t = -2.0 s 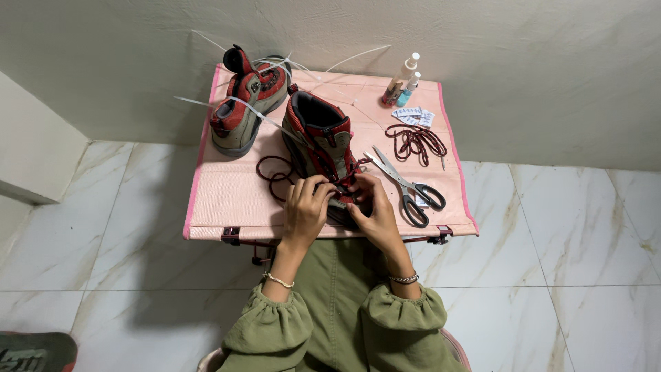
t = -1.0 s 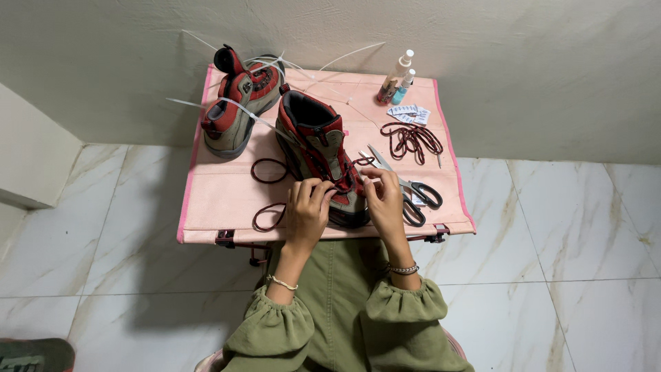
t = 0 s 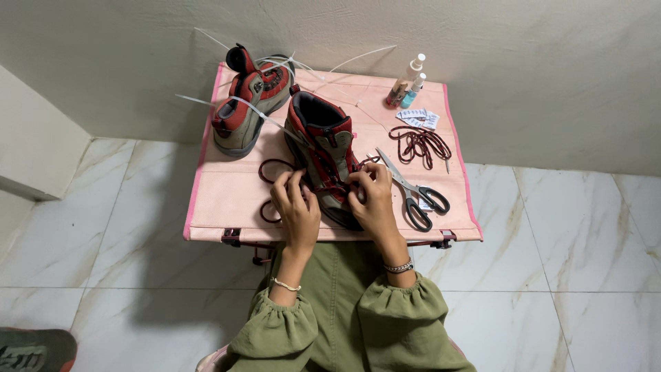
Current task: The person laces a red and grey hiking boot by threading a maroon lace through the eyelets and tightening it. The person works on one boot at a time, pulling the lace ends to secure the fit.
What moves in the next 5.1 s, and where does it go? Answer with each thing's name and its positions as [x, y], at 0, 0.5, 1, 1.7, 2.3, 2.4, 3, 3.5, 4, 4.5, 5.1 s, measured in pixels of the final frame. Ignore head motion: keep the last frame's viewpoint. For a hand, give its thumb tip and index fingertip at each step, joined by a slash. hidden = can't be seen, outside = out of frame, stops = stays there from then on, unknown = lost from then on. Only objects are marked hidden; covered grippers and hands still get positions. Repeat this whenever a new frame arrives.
maroon shoelace: [334, 187] [334, 190] [330, 186] [318, 177] [328, 184] [327, 184] [329, 184] [322, 185] [321, 193] [337, 196] [332, 194]
left hand: [302, 187]/[301, 171] [340, 200]/[337, 190] [342, 199]/[336, 173] [230, 187]/[245, 183] [321, 193]/[306, 190] [333, 192]/[299, 187] [336, 196]/[303, 174] [293, 189]/[302, 184] [378, 232]/[377, 234] [304, 177]/[311, 171] [310, 197]/[313, 195]
right hand: [353, 190]/[349, 181] [348, 187]/[354, 182] [328, 194]/[329, 191] [346, 179]/[359, 167] [348, 180]/[353, 176] [347, 182]/[357, 173] [353, 184]/[358, 169] [342, 178]/[347, 176] [341, 217]/[335, 188] [383, 194]/[372, 188] [371, 195]/[382, 163]

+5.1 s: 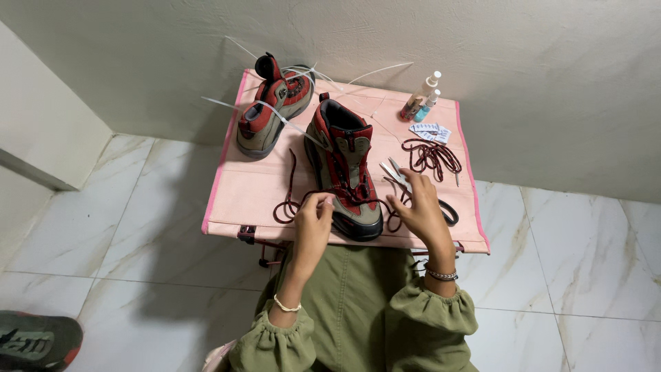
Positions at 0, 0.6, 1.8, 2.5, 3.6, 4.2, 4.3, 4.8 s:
red and grey hiking boot: [345, 169] [345, 169] [338, 149] [340, 153] [342, 158] stops
maroon shoelace: [349, 196] [343, 195] [351, 178] [351, 175] [338, 182] [338, 179] [343, 179] [349, 176]
left hand: [328, 198]/[331, 196] [295, 182]/[294, 179] [357, 142]/[313, 124] [357, 134]/[318, 124] [284, 149]/[280, 135] [277, 144]/[291, 137] [321, 154]/[337, 151] [343, 165]/[352, 162]
right hand: [387, 199]/[399, 170] [363, 189]/[375, 188] [348, 153]/[357, 135] [349, 153]/[358, 136] [351, 155]/[366, 136] [358, 153]/[375, 138] [378, 151]/[371, 156] [358, 176]/[355, 183]

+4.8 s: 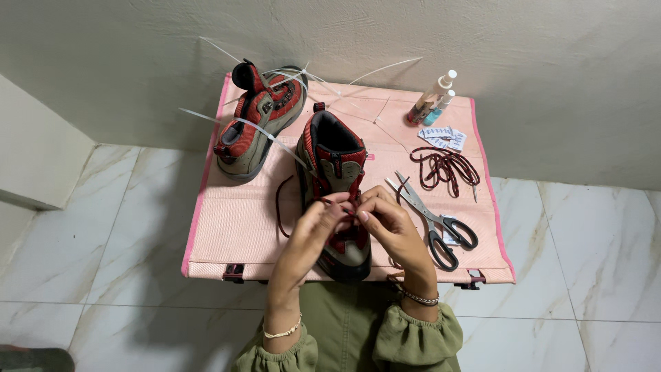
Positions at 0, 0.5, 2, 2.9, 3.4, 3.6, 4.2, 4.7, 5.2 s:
left hand: [338, 206]/[350, 194] [263, 190]/[277, 178] [293, 197]/[245, 172] [336, 197]/[346, 193] [354, 214]/[351, 213] [356, 212]/[351, 212] [353, 214]/[347, 215] [356, 225]/[353, 217] [350, 220]/[344, 210]
right hand: [359, 215]/[355, 222] [389, 199]/[386, 210] [363, 201]/[369, 221] [369, 203]/[368, 199] [367, 216]/[367, 207] [366, 212]/[364, 197] [365, 212]/[362, 198] [360, 210]/[358, 199] [364, 206]/[363, 198]

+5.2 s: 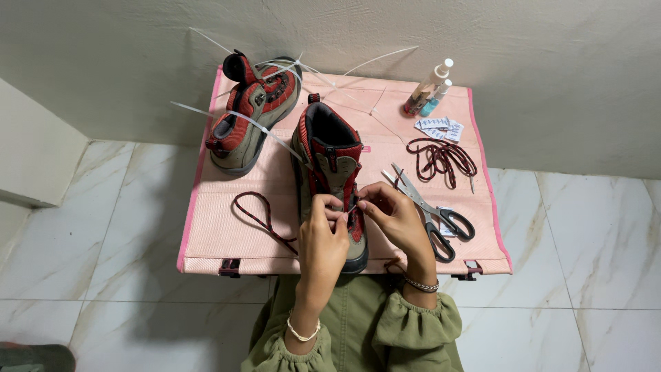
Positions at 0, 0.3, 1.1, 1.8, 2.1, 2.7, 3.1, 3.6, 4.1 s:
left hand: [344, 217]/[338, 207] [344, 215]/[334, 206] [353, 221]/[344, 208] [345, 239]/[340, 213] [354, 210]/[354, 199] [345, 197]/[351, 194] [344, 201]/[349, 191] [298, 195]/[302, 186] [297, 195]/[299, 188]
right hand: [359, 202]/[357, 194] [357, 202]/[357, 195] [370, 188]/[368, 188] [380, 182]/[375, 179] [381, 187]/[377, 183] [363, 197]/[357, 183] [390, 180]/[388, 179] [365, 205]/[361, 201] [406, 179]/[399, 179]

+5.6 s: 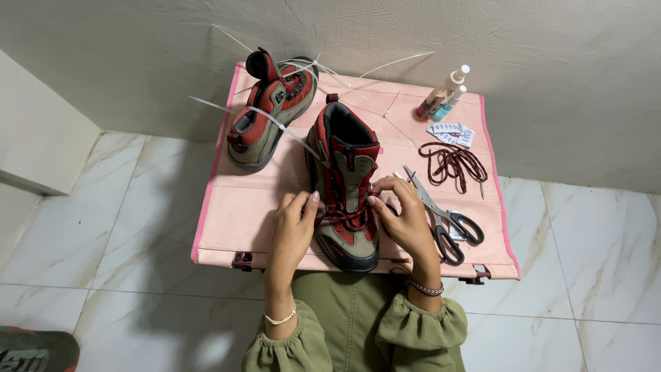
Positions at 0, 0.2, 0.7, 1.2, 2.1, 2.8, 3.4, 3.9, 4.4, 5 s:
maroon shoelace: [356, 213] [361, 208] [356, 211] [358, 210] [364, 208] [372, 202] [374, 198] [376, 194] [373, 192] [376, 186]
left hand: [316, 193]/[320, 208] [315, 193]/[319, 208] [325, 193]/[321, 205] [330, 196]/[330, 201] [342, 208]/[338, 205] [356, 201]/[338, 206] [358, 202]/[337, 205] [356, 189]/[374, 169] [363, 190]/[370, 155] [364, 184]/[372, 159]
right hand: [369, 198]/[372, 192] [412, 178]/[401, 182] [370, 199]/[377, 199] [369, 200]/[376, 187] [375, 195]/[378, 194] [390, 181]/[388, 183] [395, 181]/[395, 180] [378, 185]/[379, 164] [377, 190]/[373, 158] [381, 179]/[377, 162]

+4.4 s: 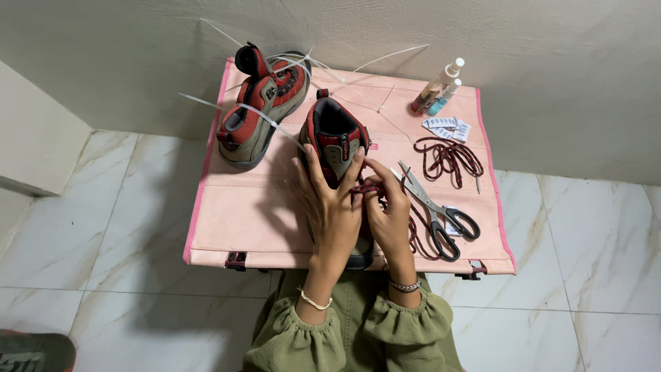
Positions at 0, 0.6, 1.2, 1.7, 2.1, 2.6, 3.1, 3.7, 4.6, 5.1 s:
maroon shoelace: [369, 190] [371, 184] [367, 185] [367, 191] [376, 197] [373, 205] [358, 201] [356, 196] [354, 194] [334, 205]
left hand: [359, 187]/[365, 152] [360, 182]/[366, 156] [354, 188]/[354, 182] [344, 191]/[355, 181] [362, 201]/[372, 169] [361, 217]/[360, 217] [278, 194]/[291, 202] [303, 189]/[313, 184] [330, 208]/[321, 182] [309, 198]/[315, 197]
right hand: [372, 188]/[368, 155] [377, 176]/[373, 159] [366, 184]/[364, 168] [380, 178]/[376, 189] [364, 230]/[361, 222] [398, 205]/[397, 199] [386, 203]/[390, 192] [390, 201]/[388, 196] [374, 196]/[364, 189] [339, 213]/[340, 206]

